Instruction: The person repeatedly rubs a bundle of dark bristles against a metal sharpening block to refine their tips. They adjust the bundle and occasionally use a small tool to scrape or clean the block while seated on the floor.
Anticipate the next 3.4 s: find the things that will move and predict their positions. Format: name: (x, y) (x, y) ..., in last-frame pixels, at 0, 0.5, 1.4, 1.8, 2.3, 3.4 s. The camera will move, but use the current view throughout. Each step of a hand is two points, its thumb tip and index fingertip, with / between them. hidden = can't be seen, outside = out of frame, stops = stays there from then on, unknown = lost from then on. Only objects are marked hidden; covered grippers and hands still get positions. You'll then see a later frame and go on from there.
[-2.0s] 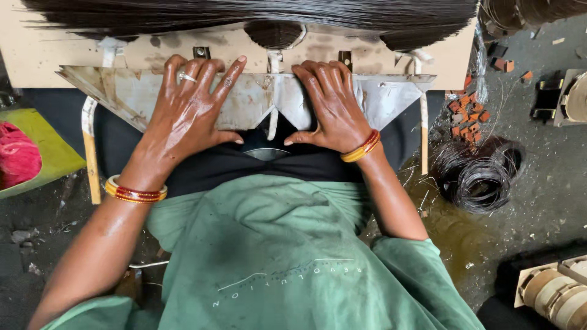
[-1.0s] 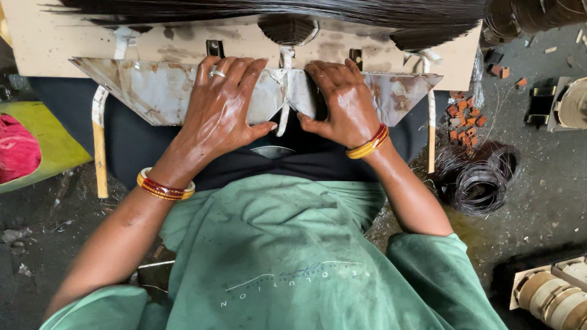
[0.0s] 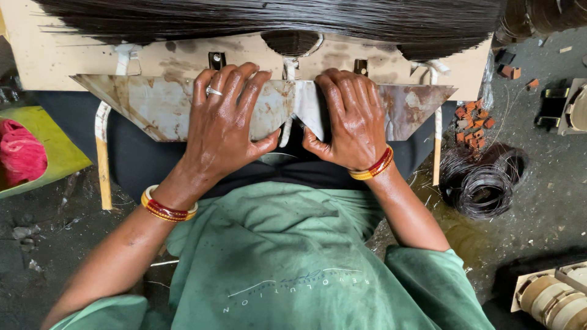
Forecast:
notched steel lamination sheet: (280, 101) (279, 98) (279, 99) (280, 99) (277, 98) (279, 88)
left hand: (277, 132)/(265, 74) (279, 131)/(267, 71) (279, 131)/(265, 74) (279, 131)/(265, 77) (282, 128)/(260, 70) (264, 100)/(278, 83)
right hand: (304, 127)/(322, 76) (306, 128)/(321, 73) (309, 129)/(318, 73) (311, 131)/(319, 73) (305, 127)/(315, 69) (339, 105)/(352, 101)

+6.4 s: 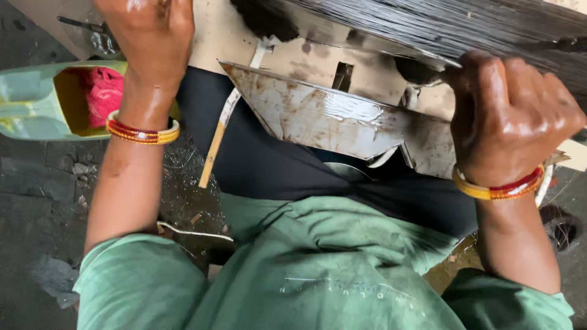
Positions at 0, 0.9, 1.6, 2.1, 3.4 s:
notched steel lamination sheet: (367, 39) (401, 63) (431, 66) (469, 70) hidden
flat black-handled metal tool: (552, 44) hidden hidden hidden outside
right hand: (461, 74)/(475, 73) (467, 83)/(473, 72) (493, 88)/(510, 80) (492, 95)/(511, 82) outside

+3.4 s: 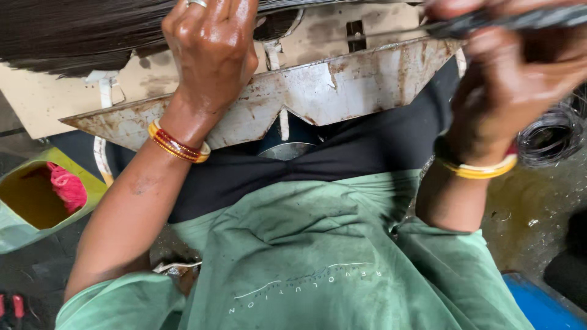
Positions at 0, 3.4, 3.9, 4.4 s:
flat black-handled metal tool: (509, 21) (364, 62) (356, 62) (347, 61)
right hand: (481, 19)/(478, 28) (354, 65)/(355, 48) unknown

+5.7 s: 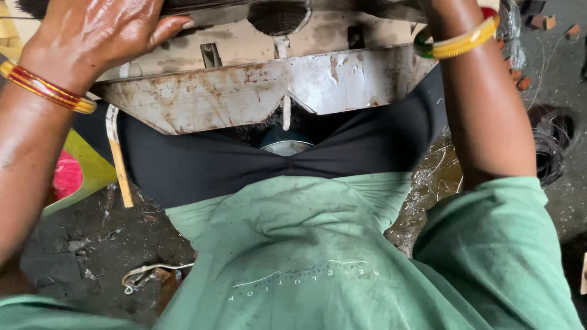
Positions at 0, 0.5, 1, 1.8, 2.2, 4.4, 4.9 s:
notched steel lamination sheet: (283, 77) (283, 77) (283, 77) (283, 77) (284, 74) (329, 11) (297, 0)

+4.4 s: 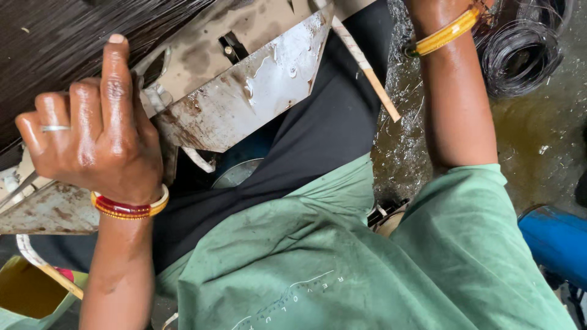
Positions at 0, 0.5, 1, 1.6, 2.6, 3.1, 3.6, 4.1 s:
notched steel lamination sheet: (170, 50) (131, 52) hidden hidden hidden hidden hidden hidden
notched steel lamination sheet: (179, 124) (179, 124) (179, 124) (179, 124) (179, 124) (179, 124) (162, 124) (144, 135)
left hand: (110, 92)/(110, 48) (89, 94)/(74, 82) (70, 97)/(68, 71) (38, 110)/(35, 91) (12, 170)/(6, 167) (129, 177)/(57, 145) (182, 166)/(116, 122) (122, 166)/(95, 155)

